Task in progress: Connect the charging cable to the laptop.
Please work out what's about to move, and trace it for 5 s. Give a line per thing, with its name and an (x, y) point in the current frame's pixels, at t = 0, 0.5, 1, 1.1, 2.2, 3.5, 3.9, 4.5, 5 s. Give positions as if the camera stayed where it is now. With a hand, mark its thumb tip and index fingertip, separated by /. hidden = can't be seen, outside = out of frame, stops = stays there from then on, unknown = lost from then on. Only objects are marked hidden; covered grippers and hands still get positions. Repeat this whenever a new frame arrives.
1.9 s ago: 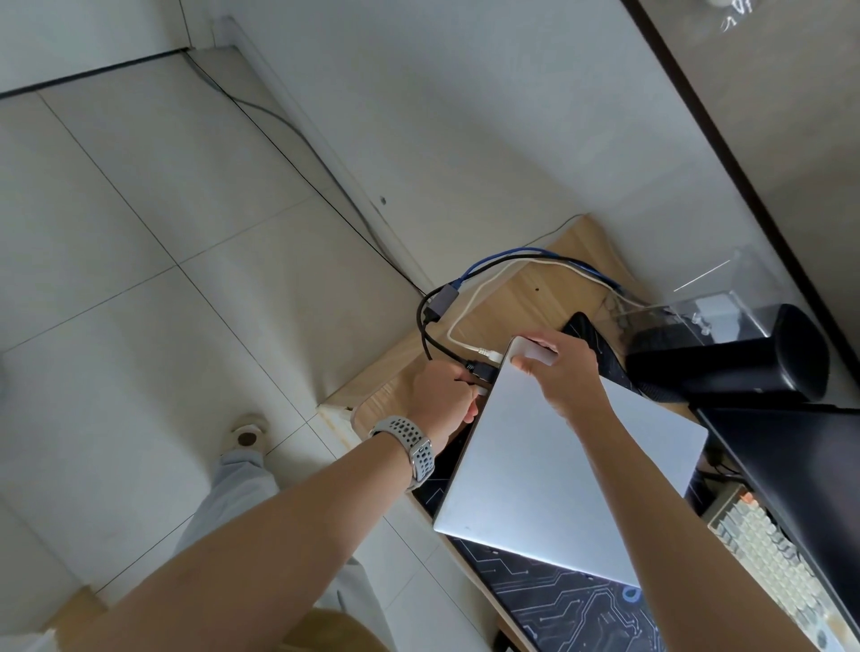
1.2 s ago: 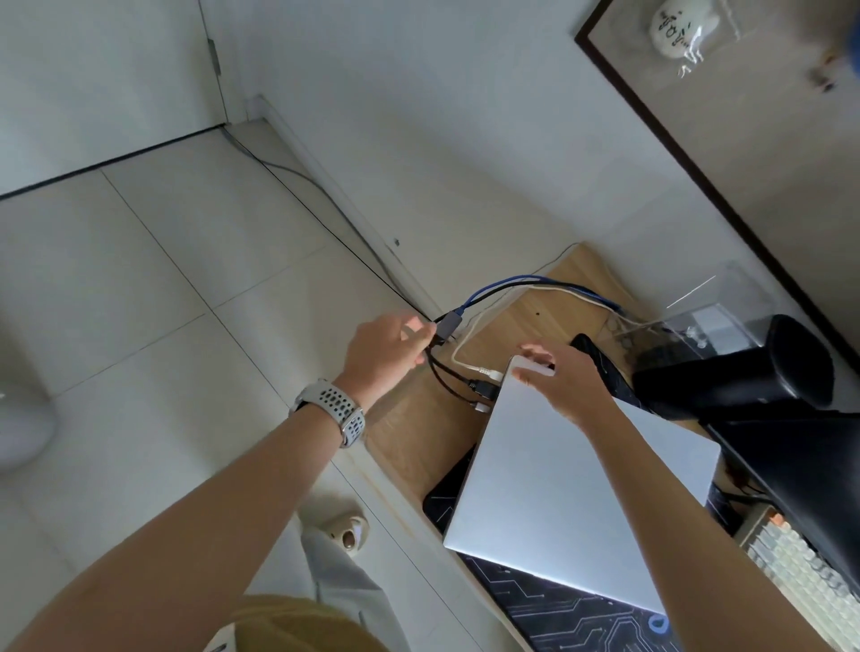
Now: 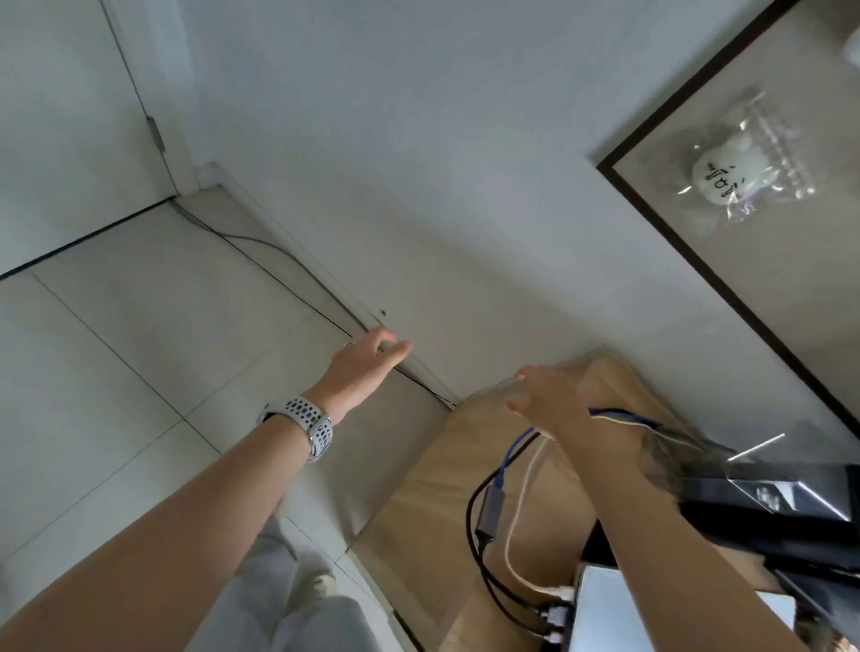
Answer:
thin white cable: (558, 366) (558, 366) (558, 366) (488, 372) (465, 368) (616, 192) (657, 245) outside outside
left hand: (411, 339)/(401, 343) (403, 344)/(389, 320) (406, 360)/(399, 342) (409, 368)/(403, 351) (414, 359)/(410, 343) (548, 242)/(538, 260) (668, 234)/(686, 227) (747, 512)/(805, 522) outside
right hand: (505, 398)/(515, 377) (443, 388)/(449, 383) (446, 388)/(445, 388) (444, 393)/(445, 392) (459, 391)/(456, 387) (601, 248)/(597, 248) (653, 254)/(675, 202) (740, 539)/(761, 521) outside

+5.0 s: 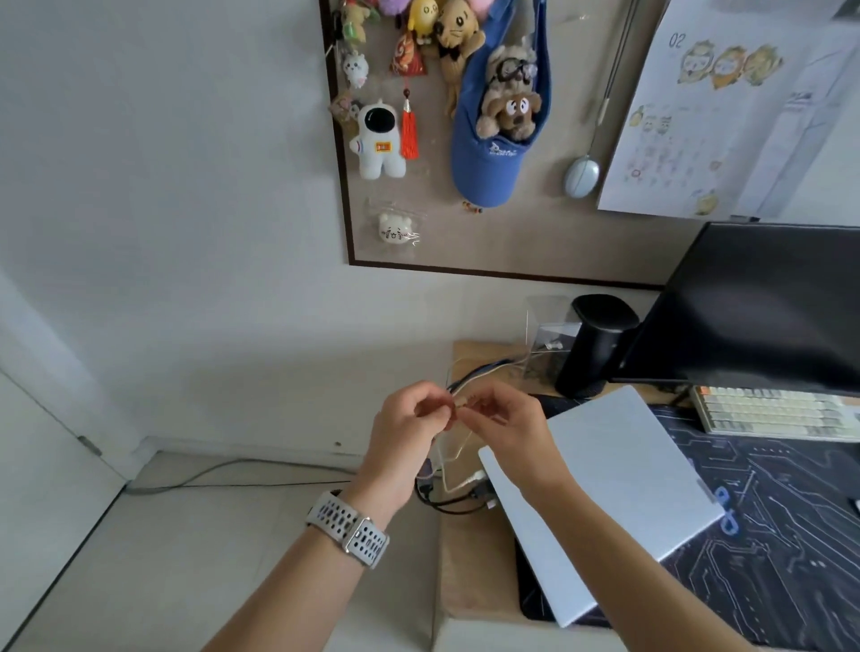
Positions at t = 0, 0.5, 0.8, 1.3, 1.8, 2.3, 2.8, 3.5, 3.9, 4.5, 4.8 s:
thin white cable: (454, 410) (437, 528) (463, 546) (482, 541) (431, 539) (413, 523) (412, 518) (417, 516) (422, 514) (449, 528) (458, 525)
left hand: (448, 408)/(460, 406) (440, 526)/(435, 533) (466, 548)/(464, 547) (487, 538)/(485, 538) (487, 520)/(487, 520) (491, 524)/(488, 522) (490, 520)/(488, 520) (493, 517)/(493, 516) stops
right hand: (455, 411)/(460, 410) (427, 538)/(438, 547) (460, 557)/(463, 564) (530, 561)/(522, 556) (523, 518)/(515, 518) (516, 515)/(511, 508) (517, 518)/(513, 511) (517, 514)/(505, 463) (513, 516)/(503, 455) (512, 513)/(501, 441) (512, 510)/(500, 438)

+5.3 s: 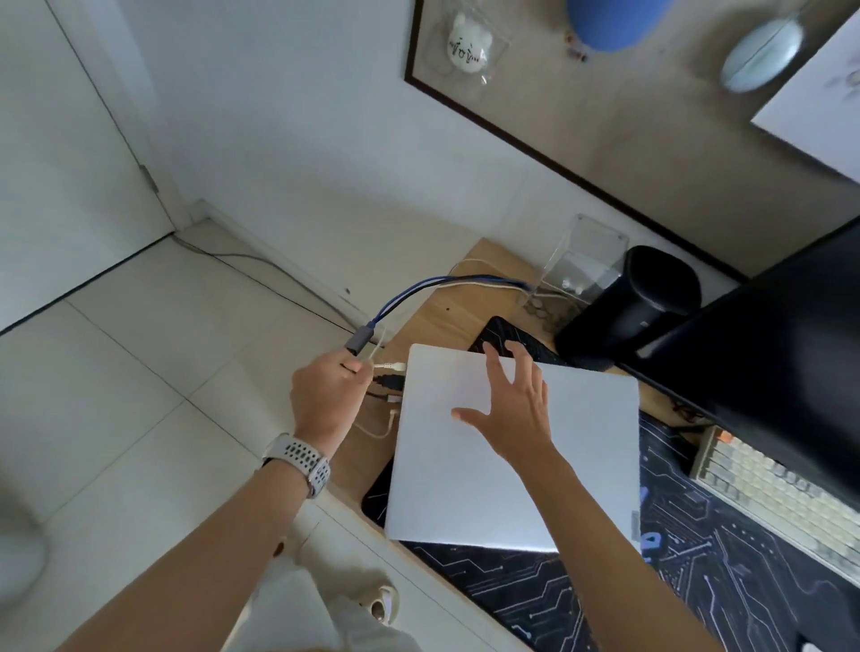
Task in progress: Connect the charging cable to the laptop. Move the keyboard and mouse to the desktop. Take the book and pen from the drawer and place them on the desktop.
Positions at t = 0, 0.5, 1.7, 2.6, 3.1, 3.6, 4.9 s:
silver laptop: (517, 450) (516, 461) (530, 466) stops
thin white cable: (365, 423) hidden hidden hidden hidden (369, 447) (369, 447)
wooden drawer with white front: (394, 546) (394, 546) (394, 546) (394, 546) (394, 546) (394, 546) (375, 552)
left hand: (368, 359)/(364, 368) (463, 391)/(434, 343) outside outside outside outside (406, 635)/(422, 566)
right hand: (451, 405)/(490, 343) (597, 435)/(656, 394) outside outside outside/(798, 636) outside/(530, 650) outside/(429, 621)

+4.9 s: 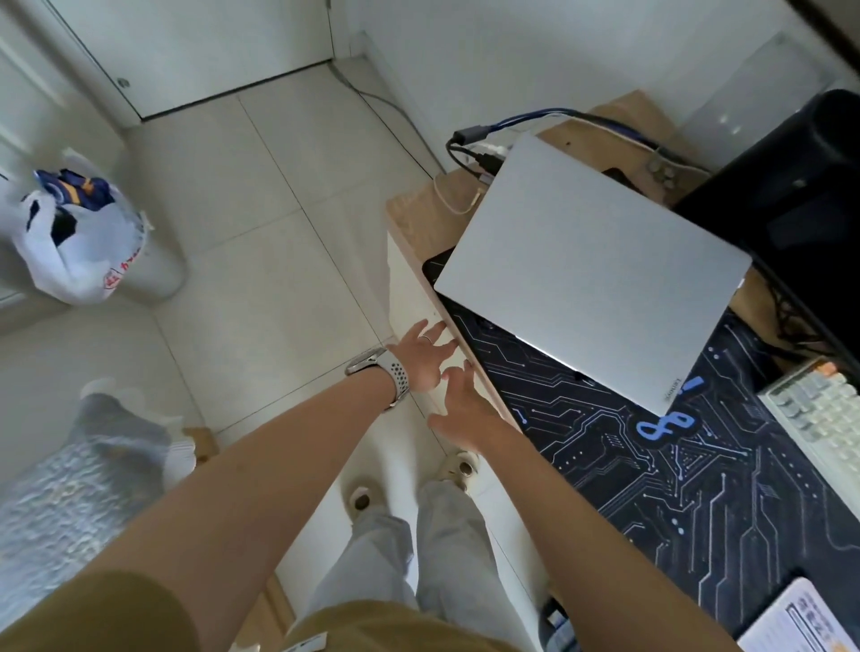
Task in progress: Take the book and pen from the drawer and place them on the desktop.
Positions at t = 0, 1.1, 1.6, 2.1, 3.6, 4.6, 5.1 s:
wooden drawer with white front: (417, 336) (401, 356) (377, 373) (362, 379) stops
white exercise book: hidden (425, 343) (425, 343) (425, 343) (377, 366) (453, 183) outside
left hand: (424, 369)/(455, 335) (387, 396)/(379, 393) (327, 425)/(322, 416) (279, 432)/(279, 440) (310, 328)/(322, 326) (339, 292)/(319, 282) (663, 409)/(684, 421)
right hand: (431, 417)/(444, 375) (376, 435)/(375, 432) (319, 467)/(323, 469) (285, 495)/(286, 498) (366, 420)/(372, 415) (531, 305)/(534, 241) outside

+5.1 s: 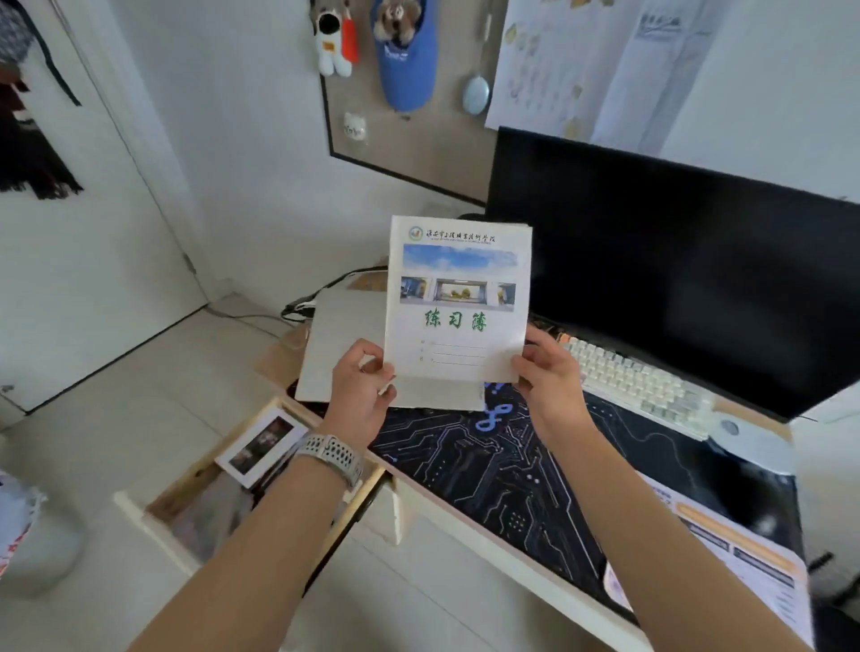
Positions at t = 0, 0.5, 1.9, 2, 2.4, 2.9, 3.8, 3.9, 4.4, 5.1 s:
white exercise book: (457, 300) (689, 397) (688, 568) stops
left hand: (392, 371)/(386, 365) (603, 446)/(611, 438) (619, 573)/(631, 544) (613, 571)/(642, 544) (623, 561)/(647, 538) (514, 501)/(500, 465) (252, 529)/(249, 508) (253, 533)/(251, 516) (270, 543)/(276, 542) (298, 561)/(304, 563)
right hand: (515, 364)/(506, 327) (750, 487)/(755, 446) (729, 620)/(747, 582) (706, 627)/(719, 572) (702, 623)/(714, 571) (623, 537)/(625, 494) (322, 492)/(308, 471) (318, 500)/(295, 482) (309, 522)/(295, 520) (319, 529)/(319, 535)

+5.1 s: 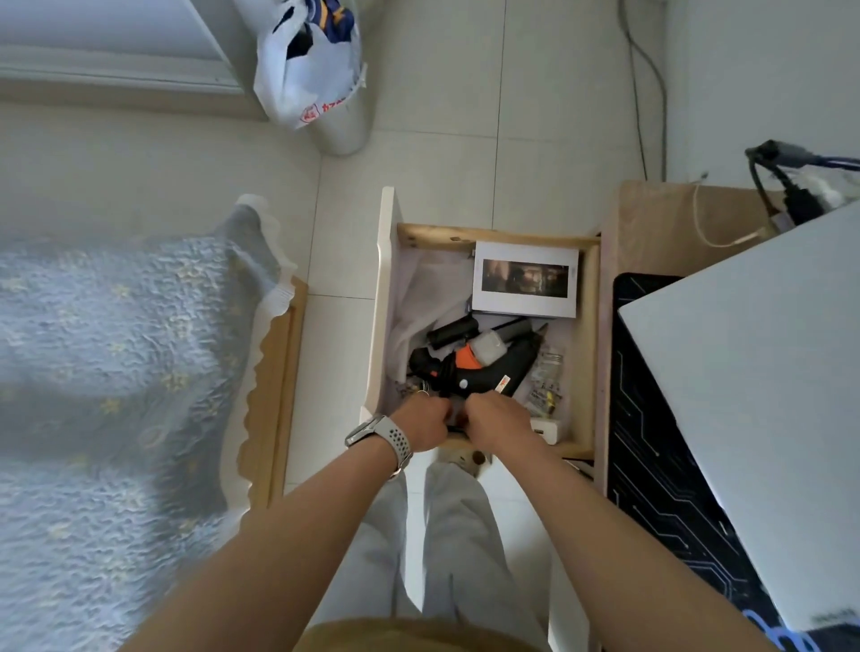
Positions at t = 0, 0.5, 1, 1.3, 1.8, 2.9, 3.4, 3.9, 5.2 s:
green pencil: hidden (456, 416) (491, 328) (529, 320) (702, 447) outside outside outside hidden
left hand: (438, 418)/(440, 417) (446, 417)/(451, 414) (464, 361)/(477, 361) (517, 331)/(545, 329) (672, 447)/(726, 477) outside outside outside (353, 399)/(357, 338)
right hand: (477, 421)/(471, 417) (479, 406)/(472, 404) (497, 326)/(502, 291) (562, 299)/(546, 294) (735, 430)/(717, 418) outside outside outside (413, 470)/(436, 419)

